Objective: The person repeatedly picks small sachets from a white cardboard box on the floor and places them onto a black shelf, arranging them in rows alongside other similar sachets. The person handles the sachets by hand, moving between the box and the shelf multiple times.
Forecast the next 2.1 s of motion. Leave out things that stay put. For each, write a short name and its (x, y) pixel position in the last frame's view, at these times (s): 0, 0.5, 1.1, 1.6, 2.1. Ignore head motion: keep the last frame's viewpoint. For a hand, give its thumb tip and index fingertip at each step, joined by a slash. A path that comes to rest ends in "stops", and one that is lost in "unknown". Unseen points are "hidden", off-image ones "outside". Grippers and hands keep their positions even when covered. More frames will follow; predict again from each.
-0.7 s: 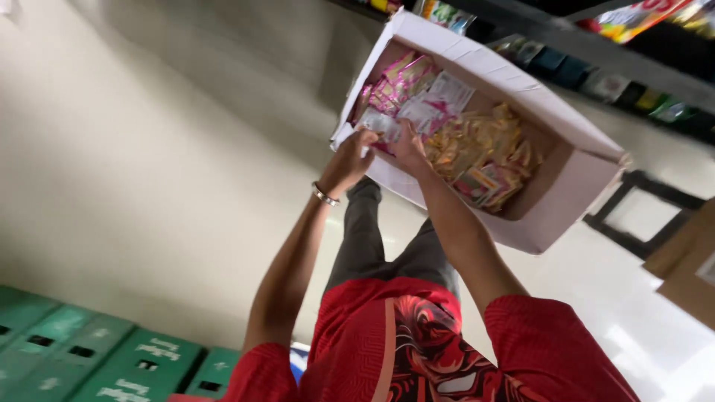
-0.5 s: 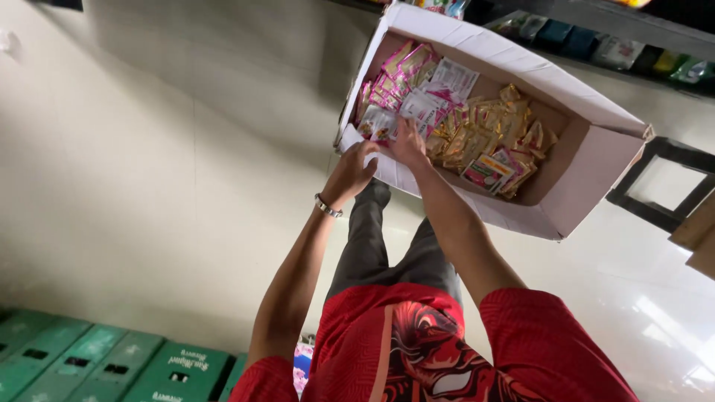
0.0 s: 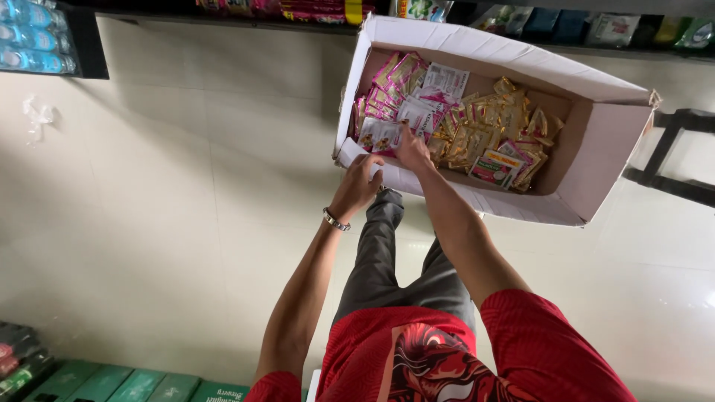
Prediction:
left hand: (380, 171)/(379, 162) (381, 174)/(380, 166) (382, 176)/(381, 167) (382, 179)/(381, 170) (399, 173)/(394, 135)
right hand: (396, 150)/(403, 128) (398, 148)/(401, 123) (399, 149)/(404, 128) (400, 145)/(405, 127) (416, 157)/(418, 150)

